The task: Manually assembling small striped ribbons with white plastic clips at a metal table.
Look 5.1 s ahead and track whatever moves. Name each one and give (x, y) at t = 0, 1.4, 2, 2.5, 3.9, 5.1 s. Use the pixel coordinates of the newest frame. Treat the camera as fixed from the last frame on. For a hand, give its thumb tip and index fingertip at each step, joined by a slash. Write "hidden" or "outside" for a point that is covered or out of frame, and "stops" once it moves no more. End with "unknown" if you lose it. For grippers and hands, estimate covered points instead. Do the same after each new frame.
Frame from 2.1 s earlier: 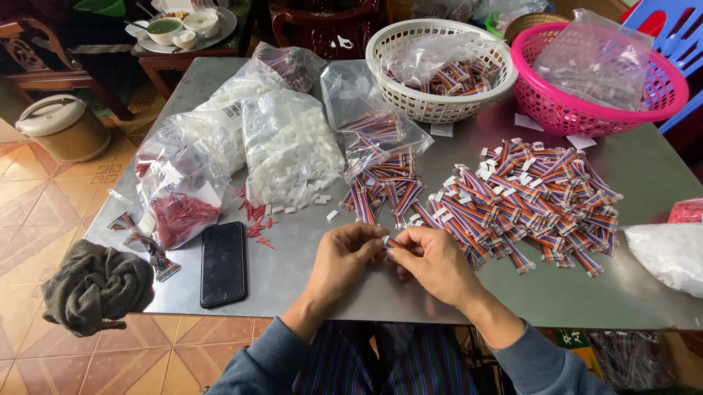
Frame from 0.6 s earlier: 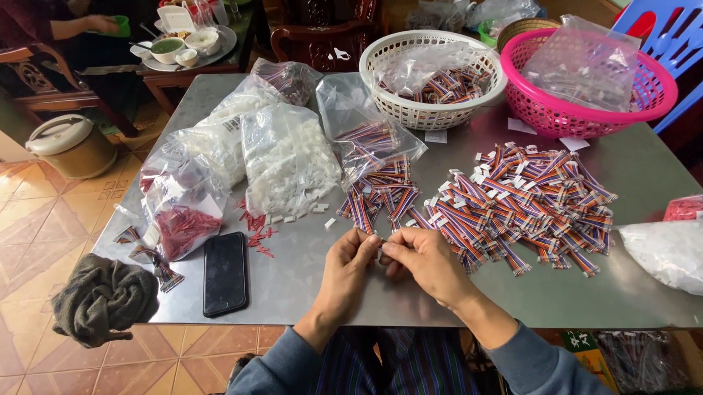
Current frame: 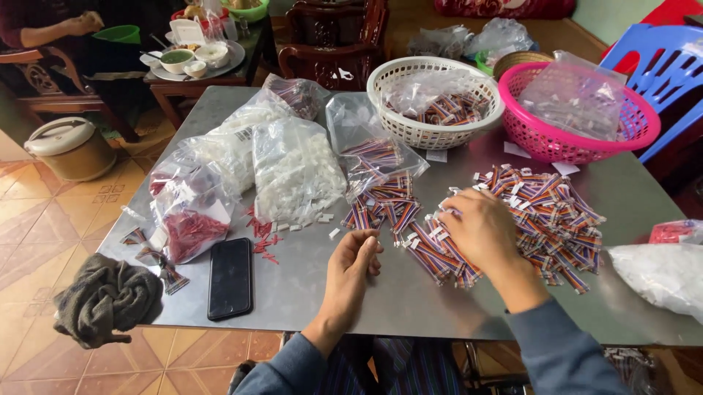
striped ribbon with white clip: (444, 213) (430, 224) stops
striped ribbon: hidden (434, 219) (406, 251) (400, 241) (392, 265) (399, 256)
small white plastic clip: (334, 233) (334, 233) (334, 233) (334, 233) (334, 233) (377, 247)
left hand: (372, 239)/(378, 237) (390, 261)/(397, 258) (413, 280)/(392, 271) (394, 261)/(395, 270) (387, 257)/(383, 264) (380, 251)/(375, 247)
right hand: (441, 213)/(445, 209) (445, 229)/(444, 221) (404, 250)/(406, 253) (391, 261)/(388, 263) (386, 265)/(392, 277) (397, 253)/(399, 266)

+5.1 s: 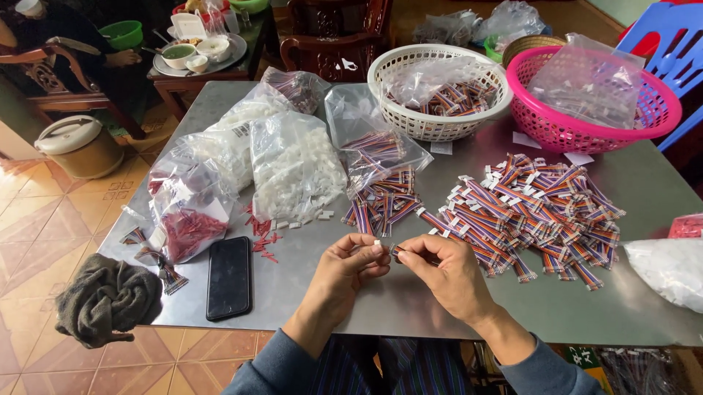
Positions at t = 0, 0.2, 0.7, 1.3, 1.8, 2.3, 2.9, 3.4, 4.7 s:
small white plastic clip: (378, 244) (378, 242) (386, 249) (390, 255) stops
left hand: (381, 248)/(376, 243) (379, 245)/(378, 242) (383, 247)/(387, 241) (388, 252)/(391, 247) (385, 251)/(390, 247) (387, 252)/(391, 247) (390, 264)/(392, 250) stops

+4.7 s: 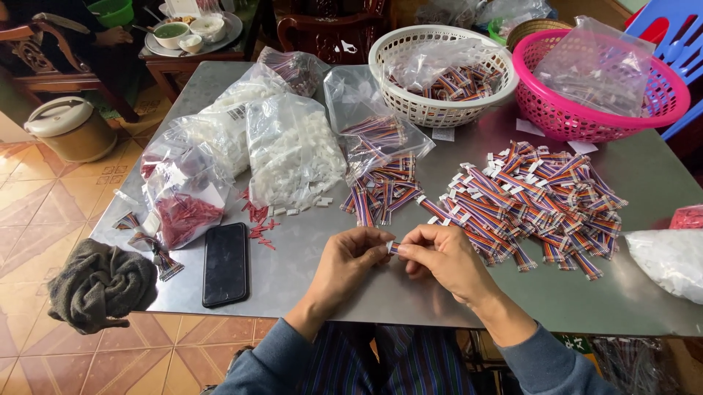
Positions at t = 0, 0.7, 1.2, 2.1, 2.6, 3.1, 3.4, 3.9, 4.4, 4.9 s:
striped ribbon: (399, 249) (394, 246) (393, 244) (398, 244) (435, 210) hidden hidden hidden hidden hidden
striped ribbon: hidden hidden hidden hidden hidden (413, 195) (408, 222) (398, 222) (405, 236) (410, 244)
left hand: (385, 252)/(391, 239) (385, 238)/(389, 242) (385, 236)/(385, 252) (387, 236)/(384, 250) (353, 218)/(368, 217) (373, 229)/(375, 227) (404, 248)/(393, 232) (399, 246)/(398, 253) (403, 254)/(400, 259) (410, 266)/(407, 270)
right hand: (399, 249)/(399, 253) (393, 248)/(388, 259) (392, 246)/(389, 262) (389, 249)/(393, 261) (428, 209)/(430, 201) (416, 184)/(416, 184) (413, 218)/(415, 222) (394, 246)/(394, 245) (401, 235)/(400, 240) (405, 235)/(404, 235)

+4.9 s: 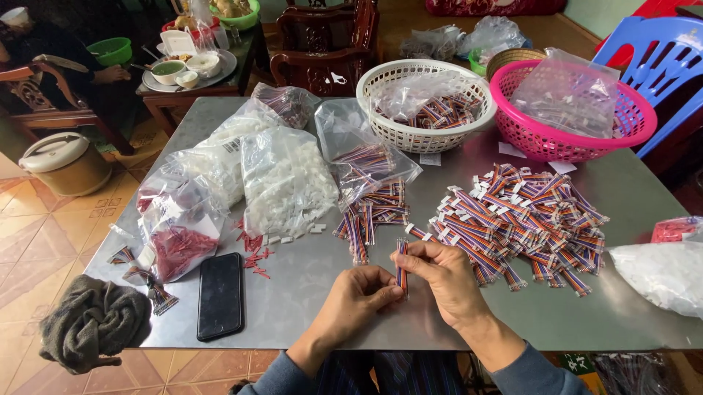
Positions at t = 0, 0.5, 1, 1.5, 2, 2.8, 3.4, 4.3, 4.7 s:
striped ribbon: (402, 267) (391, 292) (392, 294) (392, 294) (399, 291) (393, 262) (396, 260) (395, 265) (393, 267)
small white plastic clip: hidden hidden hidden hidden hidden hidden (364, 251) (380, 261) (381, 264)
left hand: (402, 289)/(400, 293) (381, 266)/(379, 272) (385, 269)/(379, 273) (383, 267)/(381, 268) (383, 266)/(380, 274) (312, 252)/(316, 226) (367, 256)/(365, 248) (376, 261)/(381, 253) (378, 263)/(383, 256)
right hand: (396, 259)/(396, 258) (378, 276)/(379, 287) (378, 277)/(388, 293) (380, 277)/(392, 293) (382, 279)/(392, 292) (390, 261)/(390, 274) (396, 261)/(399, 274) (394, 267)/(394, 275) (393, 269)/(400, 283)

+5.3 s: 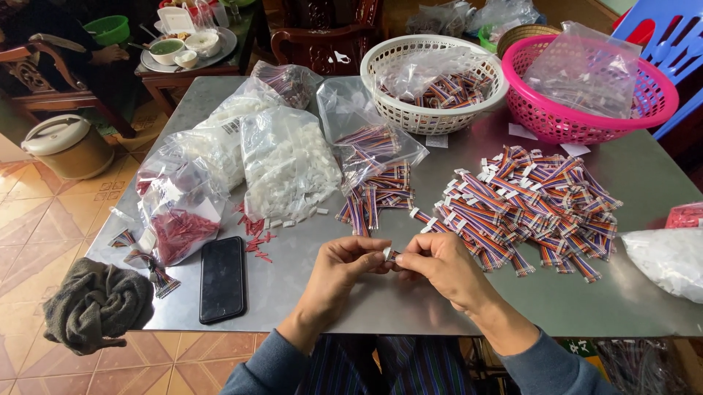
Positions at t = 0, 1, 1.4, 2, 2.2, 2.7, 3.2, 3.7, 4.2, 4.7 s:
left hand: (385, 257)/(388, 244) (382, 253)/(385, 243) (385, 255)/(386, 245) (383, 255)/(385, 247) (382, 258)/(384, 248) (380, 248)/(385, 242) (388, 248)/(387, 260) (383, 242)/(385, 258) stops
right hand: (393, 259)/(400, 270) (400, 248)/(399, 264) (395, 255)/(394, 266) (394, 254)/(395, 263) (396, 253)/(396, 263) (395, 252)/(392, 264) (393, 255)/(392, 267) (386, 260)/(392, 267) (386, 259)/(385, 266) (390, 260)/(390, 270)

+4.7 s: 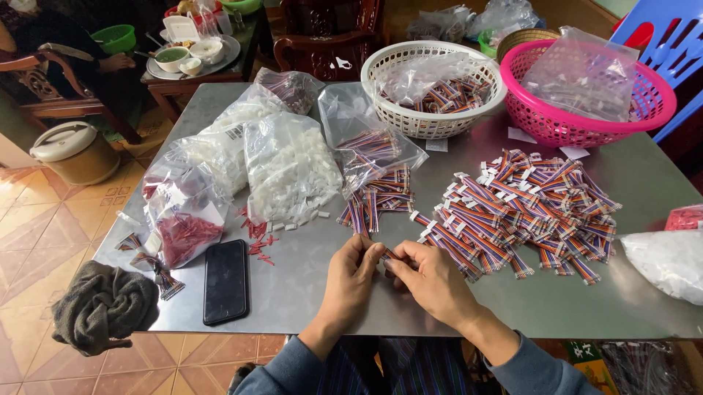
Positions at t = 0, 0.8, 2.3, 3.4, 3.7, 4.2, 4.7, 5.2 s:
striped ribbon: hidden (370, 209) (395, 237) (396, 285) (403, 285) (406, 280) (385, 252) (387, 254)
left hand: (380, 244)/(380, 260) (350, 245)/(348, 240) (394, 258)/(393, 265) (387, 255)/(384, 260) (390, 254)/(389, 258) (389, 251)/(382, 261) (338, 223)/(338, 209) (346, 245)/(347, 239)
right hand: (388, 262)/(389, 272) (384, 232)/(371, 222) (388, 257)/(390, 261) (381, 267)/(380, 276) (386, 266)/(388, 276) (388, 263)/(394, 275) (383, 257)/(384, 267) (382, 257)/(384, 265)

